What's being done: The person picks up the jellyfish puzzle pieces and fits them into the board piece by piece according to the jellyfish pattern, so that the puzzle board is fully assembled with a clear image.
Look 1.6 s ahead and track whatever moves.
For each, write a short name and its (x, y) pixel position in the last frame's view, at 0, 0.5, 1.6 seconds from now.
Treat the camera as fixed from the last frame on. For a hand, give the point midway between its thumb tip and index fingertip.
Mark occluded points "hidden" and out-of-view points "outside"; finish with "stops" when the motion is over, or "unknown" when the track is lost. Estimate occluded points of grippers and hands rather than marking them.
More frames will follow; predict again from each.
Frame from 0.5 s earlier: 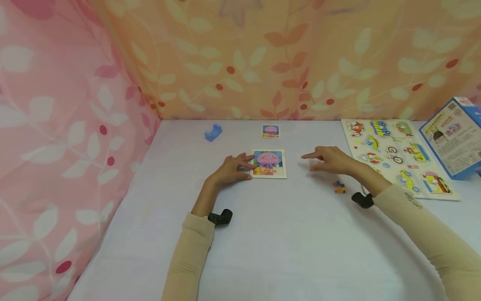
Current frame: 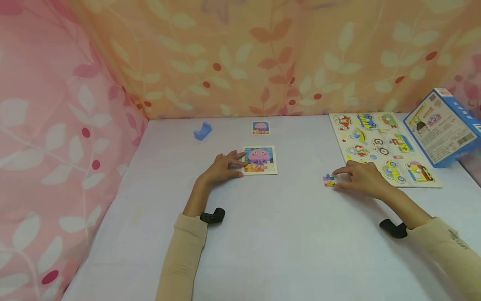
small colorful jellyfish puzzle piece: (329, 180) (326, 178) (268, 167)
right hand: (335, 182) (330, 181) (270, 166)

